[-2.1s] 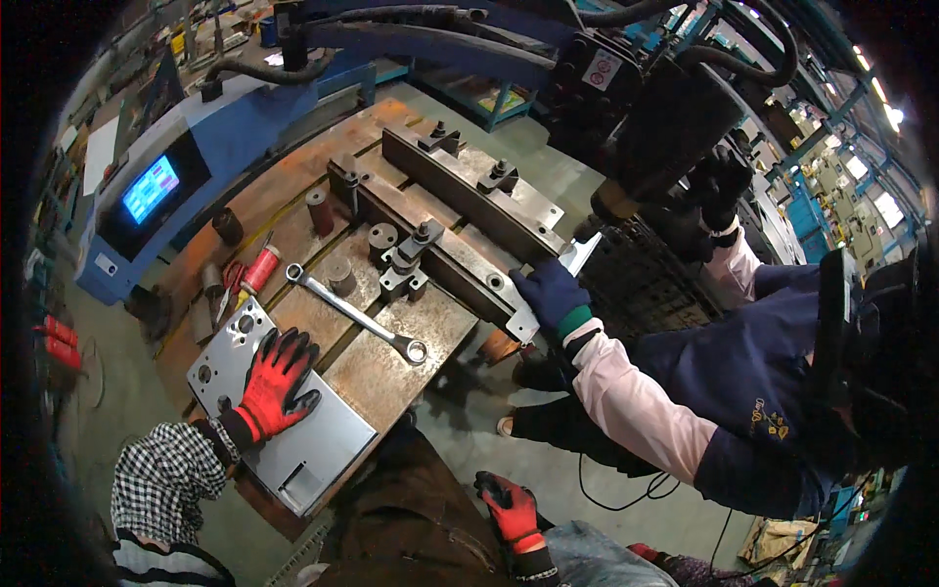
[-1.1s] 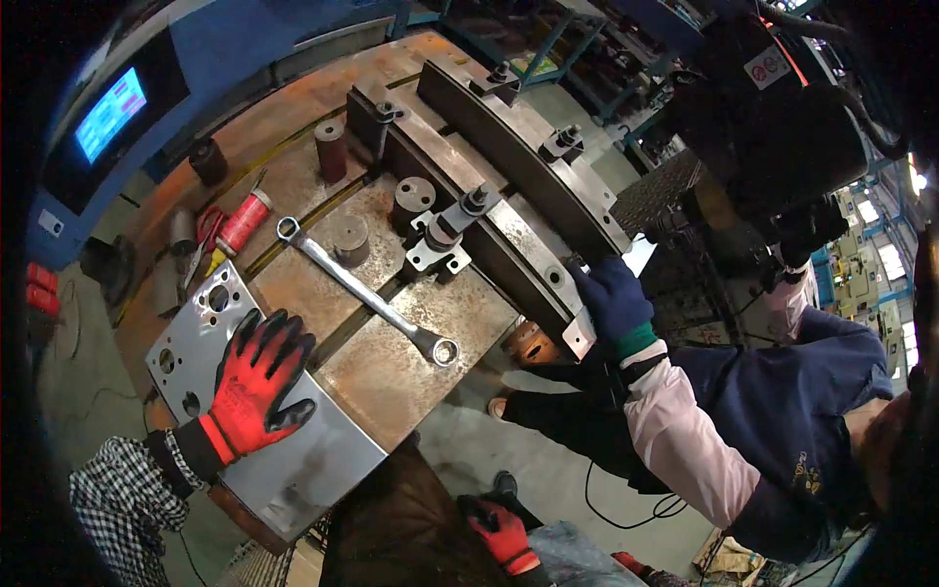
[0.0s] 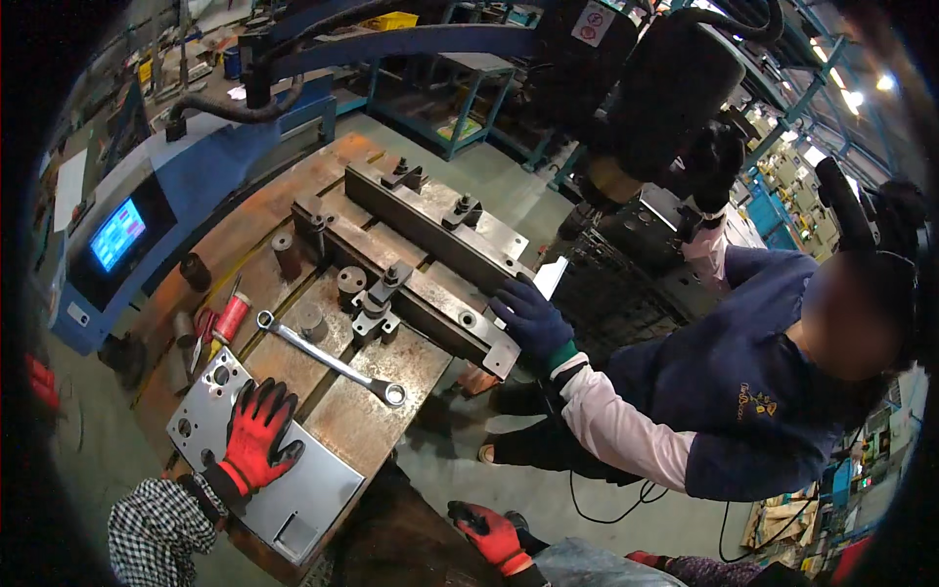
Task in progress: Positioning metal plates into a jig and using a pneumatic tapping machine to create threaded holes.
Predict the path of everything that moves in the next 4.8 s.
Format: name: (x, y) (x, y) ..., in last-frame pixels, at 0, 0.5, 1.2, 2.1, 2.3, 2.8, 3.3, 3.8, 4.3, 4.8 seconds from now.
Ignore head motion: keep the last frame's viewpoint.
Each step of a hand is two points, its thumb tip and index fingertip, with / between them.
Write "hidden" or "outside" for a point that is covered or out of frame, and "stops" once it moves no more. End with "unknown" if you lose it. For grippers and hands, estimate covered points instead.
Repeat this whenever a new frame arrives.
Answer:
bent silver metal plate: (528, 311) (528, 311) (528, 311) (528, 311) (528, 311) (528, 311) (528, 311) (528, 311) (518, 345) (518, 343)
right hand: (451, 521)/(454, 503) (455, 525)/(459, 506) (480, 453)/(499, 422) (477, 517)/(485, 486) (478, 519)/(486, 489) (475, 519)/(483, 489) (498, 454)/(521, 428) (471, 414)/(515, 387) (478, 381)/(522, 363) (487, 366)/(516, 346)

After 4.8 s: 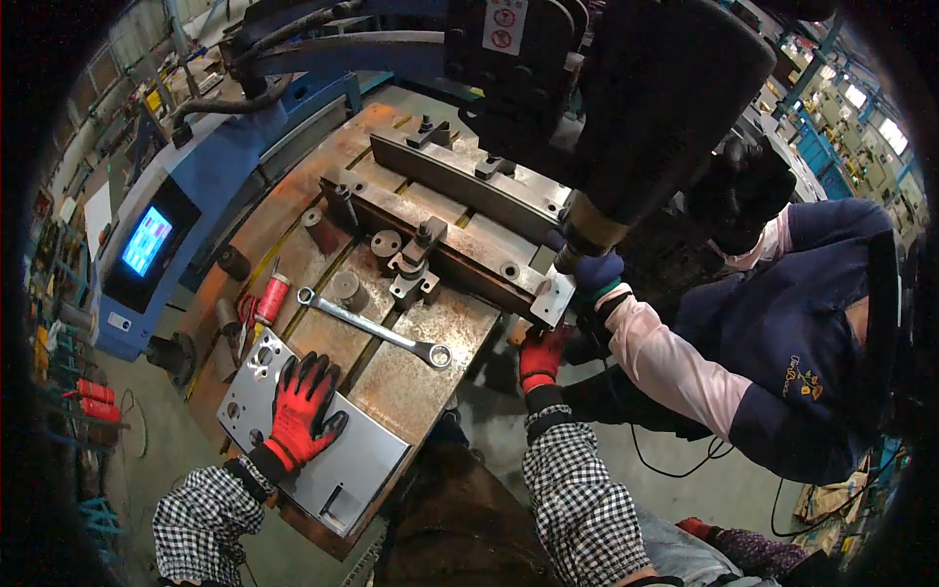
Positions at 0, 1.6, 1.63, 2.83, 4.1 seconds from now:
left hand: (338, 421)/(331, 369) (333, 419)/(328, 368) (334, 419)/(329, 367) (335, 424)/(324, 372) (313, 471)/(297, 423)
right hand: (527, 322)/(556, 299) (525, 329)/(552, 308) (526, 329)/(552, 307) (523, 324)/(543, 303) (536, 364)/(550, 354)

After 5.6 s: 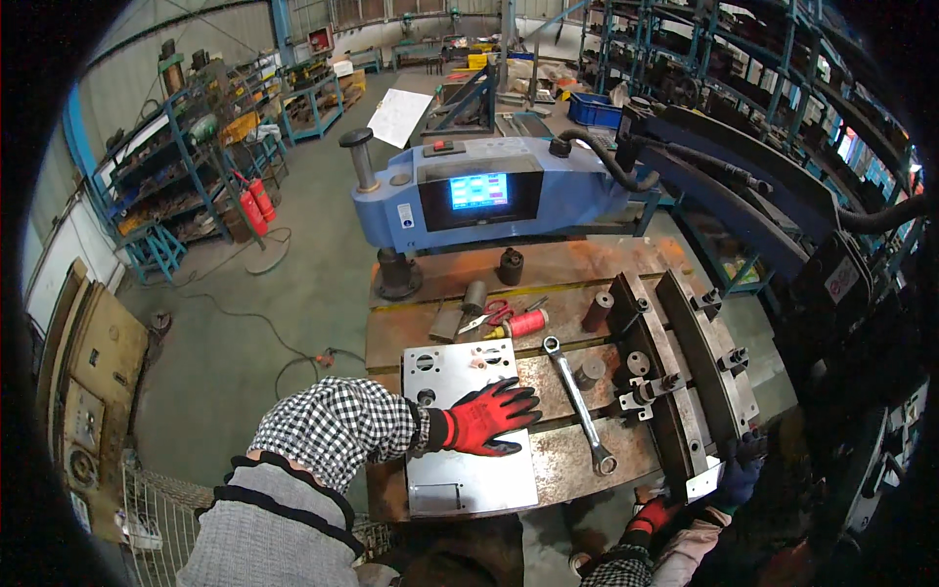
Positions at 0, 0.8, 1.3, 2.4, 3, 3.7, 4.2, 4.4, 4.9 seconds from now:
left hand: (509, 449)/(537, 413) (516, 450)/(541, 417) (539, 436)/(566, 402) stops
right hand: (648, 505)/(664, 500) (648, 500)/(664, 495) (665, 473)/(675, 475) (660, 474)/(686, 471) (664, 477)/(686, 473) (660, 476)/(687, 473) (665, 476)/(687, 472) (665, 475)/(686, 471) (659, 476)/(672, 473)

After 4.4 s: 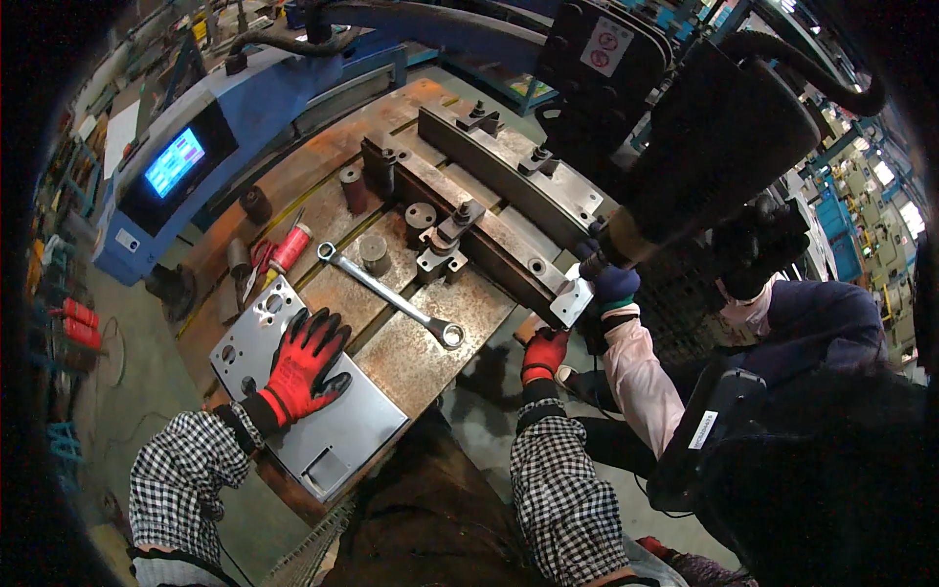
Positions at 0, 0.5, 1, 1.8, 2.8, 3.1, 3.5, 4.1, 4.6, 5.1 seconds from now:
right hand: (539, 329)/(561, 313) (533, 335)/(546, 323) (552, 331)/(560, 324) (531, 336)/(551, 318) (531, 339)/(554, 319) (534, 337)/(558, 320) (532, 337)/(553, 319) (550, 331)/(553, 322) (538, 329)/(543, 321) (544, 329)/(553, 319)

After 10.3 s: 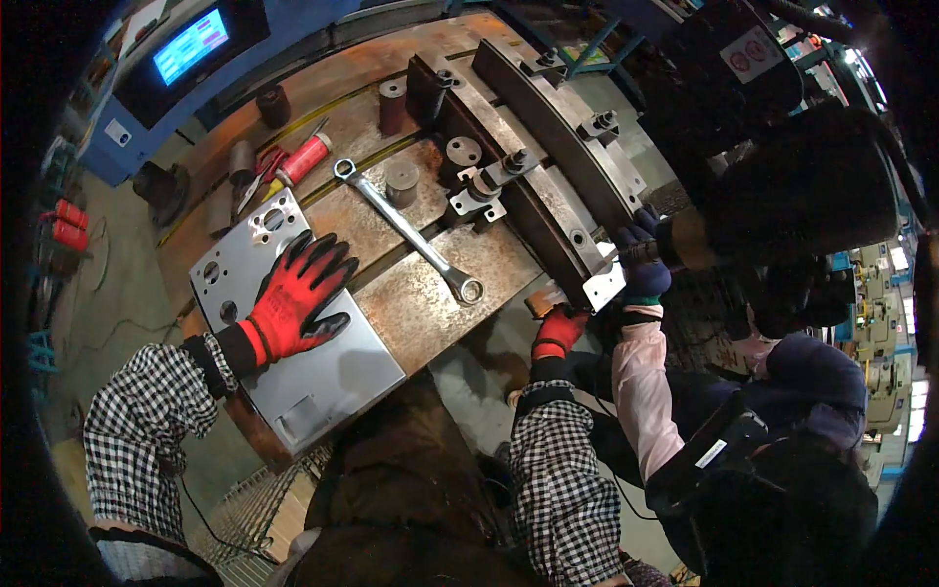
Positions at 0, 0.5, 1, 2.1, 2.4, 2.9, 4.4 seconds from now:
left hand: (335, 322)/(349, 264) (336, 323)/(351, 262) (329, 327)/(341, 268) (323, 332)/(334, 277) (326, 330)/(334, 277) (322, 332)/(334, 274) (333, 327)/(344, 266)
right hand: (563, 298)/(567, 295) (562, 301)/(570, 296) (554, 300)/(565, 296) (554, 306)/(571, 300) (554, 307)/(572, 299) (553, 305)/(571, 299) (598, 251)/(612, 235)

